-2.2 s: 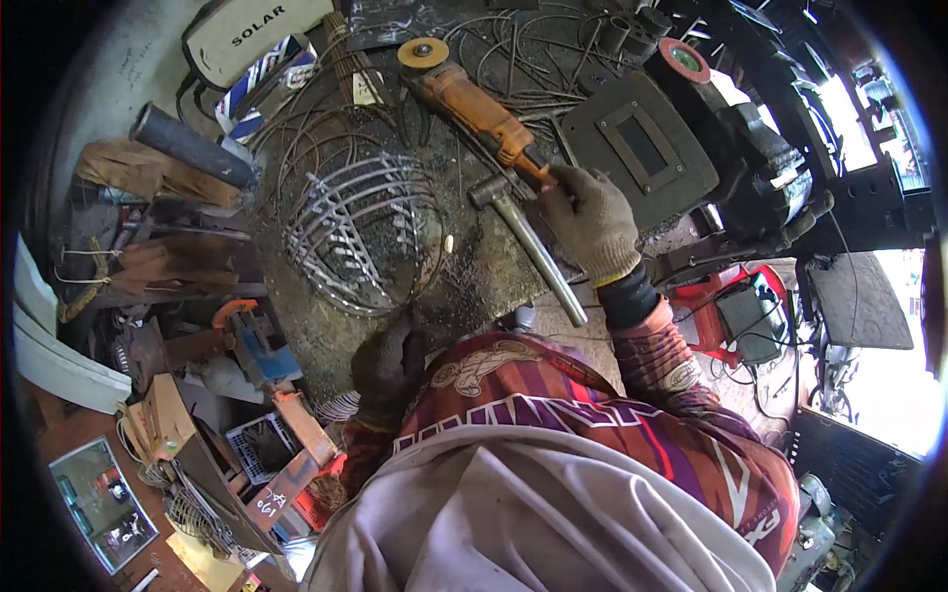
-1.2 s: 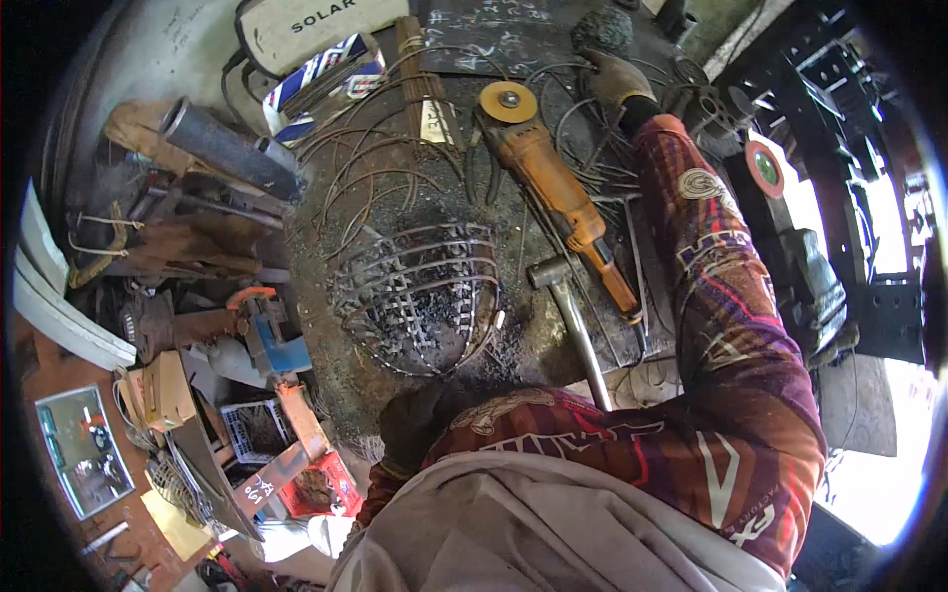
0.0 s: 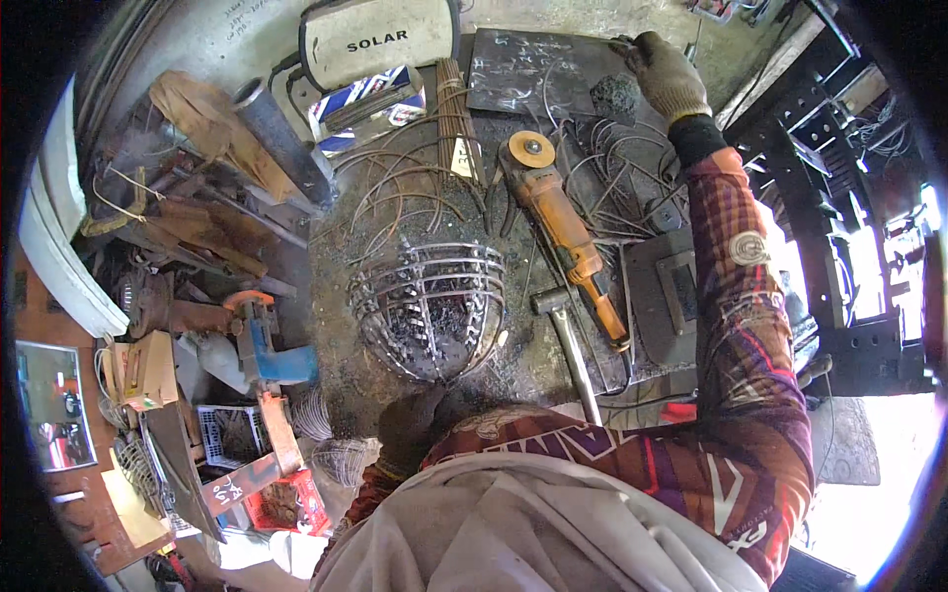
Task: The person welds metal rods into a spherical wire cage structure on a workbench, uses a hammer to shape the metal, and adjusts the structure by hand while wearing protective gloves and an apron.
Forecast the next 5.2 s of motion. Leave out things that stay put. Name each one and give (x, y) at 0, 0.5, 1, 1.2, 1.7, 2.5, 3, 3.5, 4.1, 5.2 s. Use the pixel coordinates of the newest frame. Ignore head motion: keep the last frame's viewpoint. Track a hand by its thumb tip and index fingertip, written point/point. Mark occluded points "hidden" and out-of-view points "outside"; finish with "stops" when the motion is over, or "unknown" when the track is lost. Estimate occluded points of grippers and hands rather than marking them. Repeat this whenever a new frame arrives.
curved thin metal rod: (554, 65) (597, 19) (471, 331) (461, 345) (448, 356) stops
left hand: (450, 416)/(435, 390) (446, 403)/(435, 381) (406, 389)/(398, 364) (397, 400)/(390, 376) (390, 393)/(385, 377) (399, 392)/(393, 372) (404, 389)/(394, 366) stops
right hand: (629, 49)/(638, 44) (720, 120)/(707, 122) (566, 355)/(557, 345) (539, 370)/(535, 364) (510, 379)/(509, 369) (506, 367)/(502, 359) stops

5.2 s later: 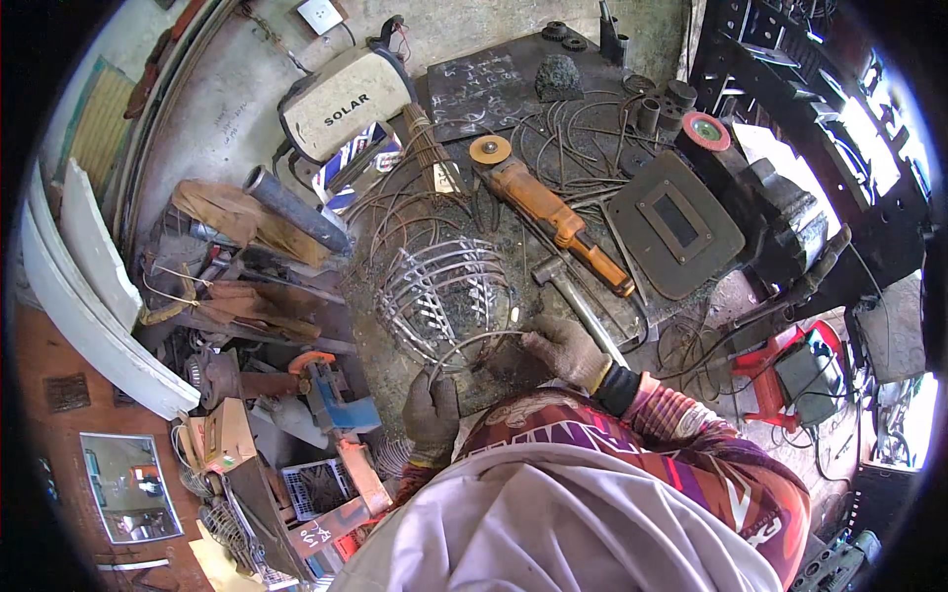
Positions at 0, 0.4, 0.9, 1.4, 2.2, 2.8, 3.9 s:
curved thin metal rod: (471, 339) (471, 338) (471, 338) (470, 328) (479, 315) (461, 374) (440, 293)
left hand: (446, 382)/(432, 366) (447, 382)/(433, 368) (446, 380)/(433, 366) (405, 375)/(424, 365) (419, 388)/(425, 369) (408, 428)/(428, 422) (397, 347)/(393, 336)
right hand: (526, 338)/(525, 334) (525, 338)/(526, 334) (527, 337)/(526, 334) (544, 315)/(536, 333) (554, 300)/(521, 310) (540, 350)/(527, 366) (504, 291)/(499, 285)

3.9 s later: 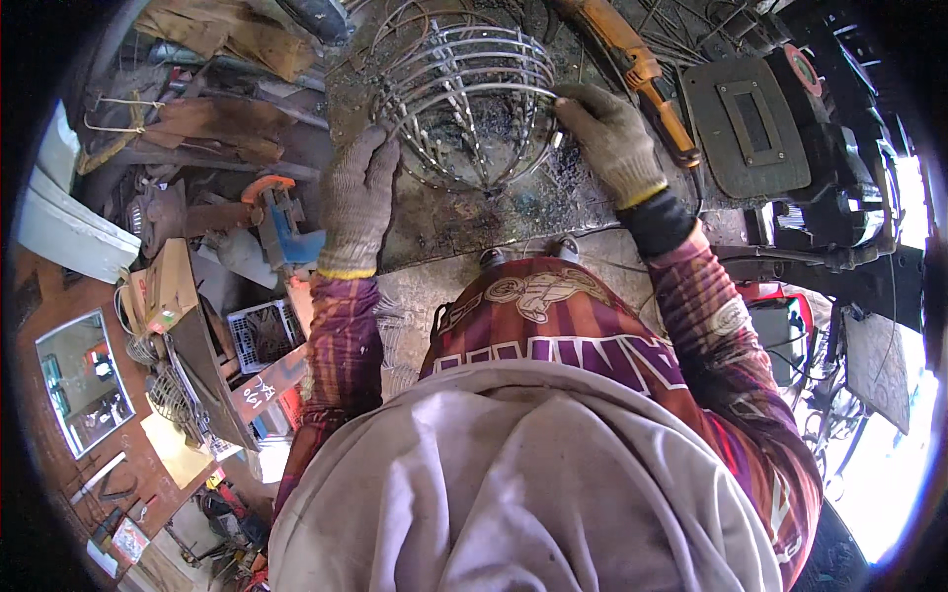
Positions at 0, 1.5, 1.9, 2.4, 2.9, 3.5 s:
left hand: (393, 151)/(388, 137) (400, 161)/(382, 158) stops
right hand: (559, 107)/(548, 101) (584, 99)/(582, 86) (614, 114)/(607, 103) (567, 112)/(577, 108) (563, 112)/(574, 111) (566, 121)/(575, 118)

